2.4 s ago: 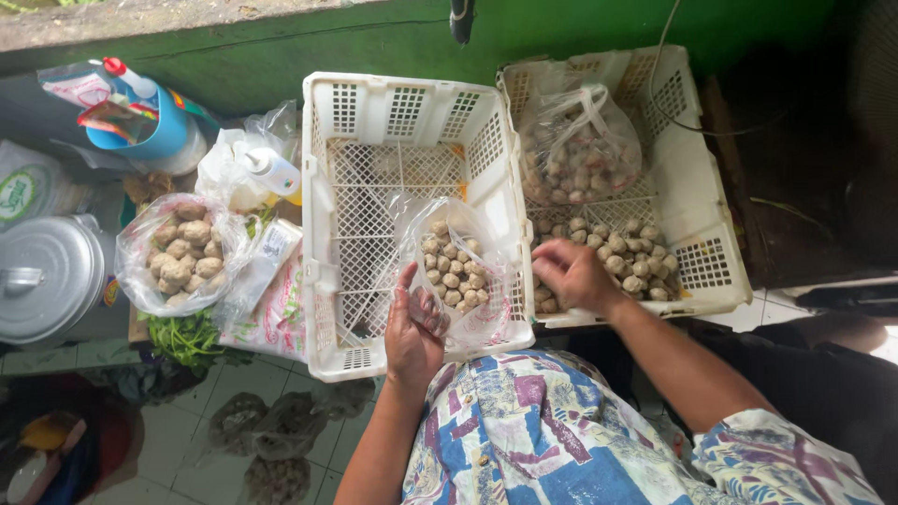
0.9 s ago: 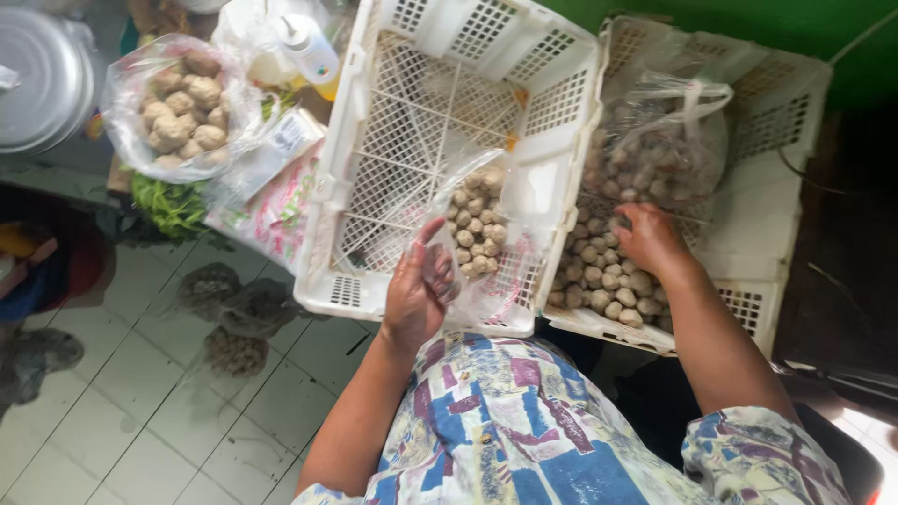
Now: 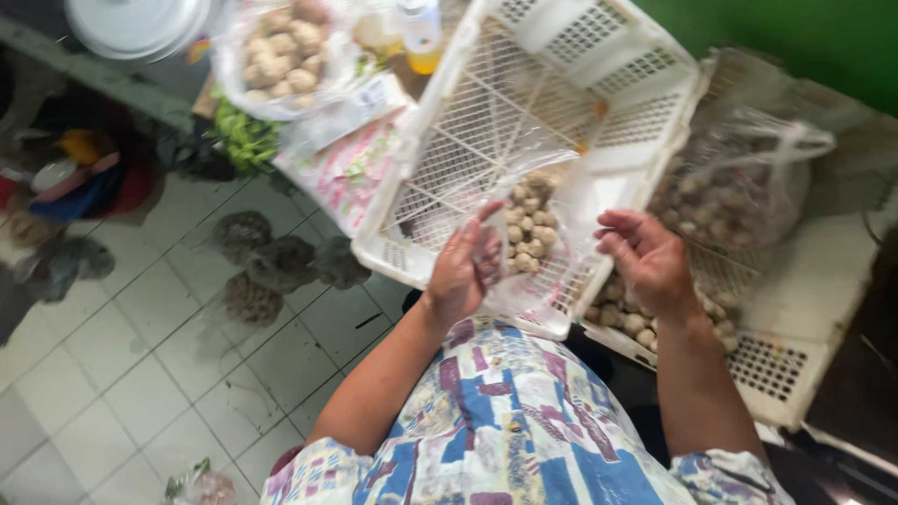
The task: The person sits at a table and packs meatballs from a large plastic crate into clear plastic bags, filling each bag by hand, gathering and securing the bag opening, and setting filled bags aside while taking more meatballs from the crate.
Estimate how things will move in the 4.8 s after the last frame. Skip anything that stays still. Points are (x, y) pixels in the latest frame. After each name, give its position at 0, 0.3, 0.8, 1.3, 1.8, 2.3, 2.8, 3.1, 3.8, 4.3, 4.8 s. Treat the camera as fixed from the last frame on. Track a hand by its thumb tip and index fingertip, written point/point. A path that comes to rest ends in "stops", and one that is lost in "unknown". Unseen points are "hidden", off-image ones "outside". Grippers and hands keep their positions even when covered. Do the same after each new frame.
right hand: (607, 239)/(606, 216) (658, 261)/(664, 239) (629, 254)/(638, 237) (675, 241)/(667, 224) (673, 238)/(679, 226) (632, 293)/(634, 279) (627, 236)/(628, 224) (626, 252)/(627, 231) (654, 225)/(662, 219) (595, 242)/(599, 220) (603, 257)/(605, 226)

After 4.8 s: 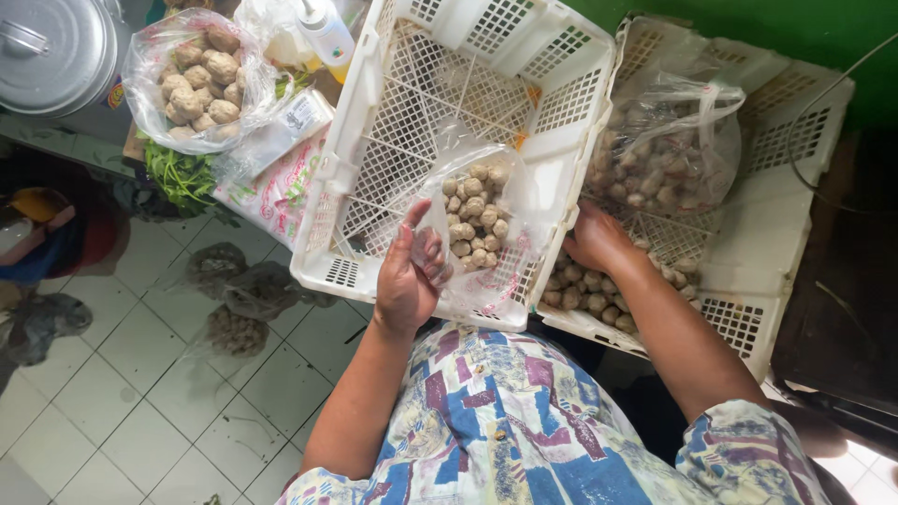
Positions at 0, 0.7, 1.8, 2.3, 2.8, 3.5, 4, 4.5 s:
left hand: (401, 226)/(426, 203) (412, 218)/(438, 197) (429, 224)/(457, 206) (420, 219)/(442, 198) (406, 212)/(432, 190) (413, 223)/(440, 203) stops
right hand: (556, 238)/(554, 207) (606, 214)/(602, 200) (506, 277)/(515, 254) (594, 202)/(600, 193) (580, 190)/(575, 182) (628, 231)/(634, 218) (631, 231)/(627, 233) (618, 193)/(616, 186)

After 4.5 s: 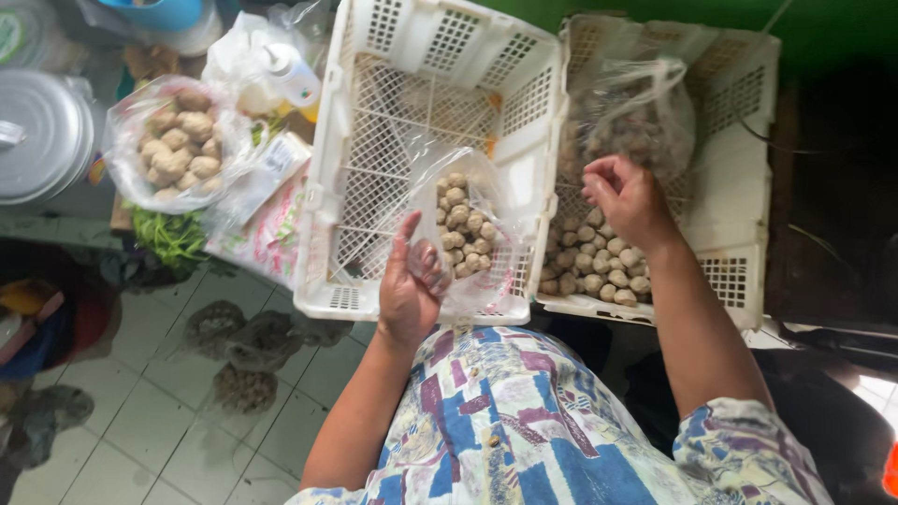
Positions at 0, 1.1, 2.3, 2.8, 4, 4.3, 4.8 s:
left hand: (397, 237)/(418, 214) (394, 233)/(413, 210) (377, 247)/(396, 222) (382, 235)/(407, 210) (383, 242)/(408, 219) (380, 232)/(408, 206) (380, 240)/(407, 215)
right hand: (587, 178)/(584, 172) (552, 210)/(544, 200) (540, 199)/(523, 181) (597, 238)/(586, 222) (637, 221)/(643, 207) (629, 203)/(629, 197) (496, 252)/(482, 235)

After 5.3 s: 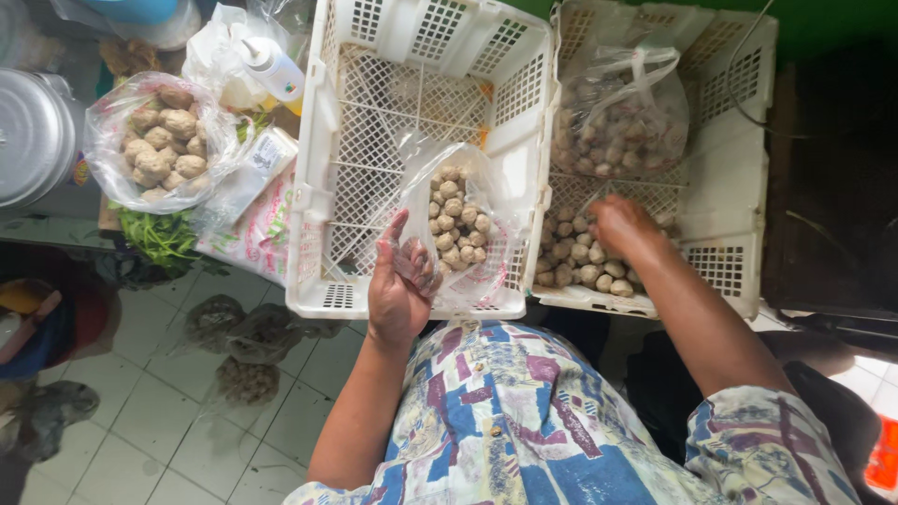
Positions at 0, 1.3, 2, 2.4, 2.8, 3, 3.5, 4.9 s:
right hand: (588, 225)/(587, 208) (553, 216)/(542, 207) (569, 177)/(568, 170) (592, 212)/(597, 198) (526, 264)/(518, 277) (486, 233)/(473, 227) (543, 240)/(524, 221) (569, 209)/(562, 198)

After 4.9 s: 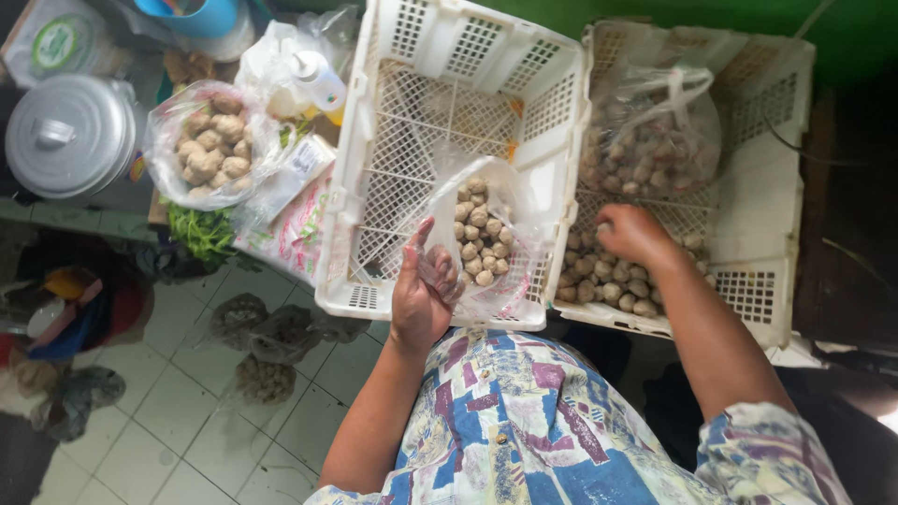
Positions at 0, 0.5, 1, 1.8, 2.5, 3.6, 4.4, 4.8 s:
right hand: (595, 226)/(588, 215) (482, 246)/(477, 219) (578, 248)/(566, 230) (517, 276)/(502, 247) (600, 249)/(599, 238) (555, 283)/(551, 265) (565, 237)/(565, 221) (591, 271)/(567, 253)

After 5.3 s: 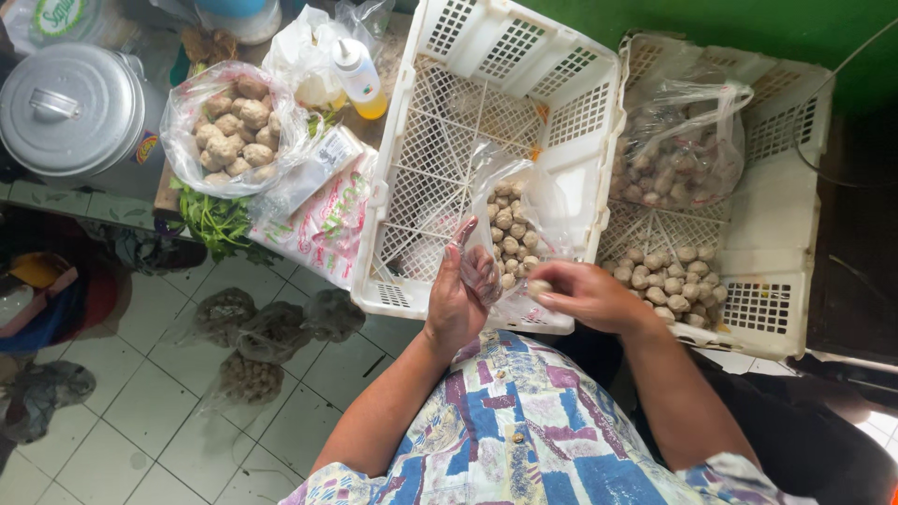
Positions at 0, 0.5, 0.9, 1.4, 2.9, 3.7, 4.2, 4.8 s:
left hand: (446, 245)/(476, 220) (448, 249)/(476, 226) (443, 247)/(470, 223) (439, 245)/(469, 222) (451, 243)/(481, 218) (438, 250)/(459, 224) (454, 259)/(438, 229) (450, 262)/(440, 234)
right hand: (539, 299)/(528, 282) (645, 220)/(652, 204) (618, 285)/(614, 265) (538, 304)/(533, 296) (598, 283)/(591, 279) (719, 245)/(732, 228) (673, 269)/(637, 264) (543, 287)/(521, 260)

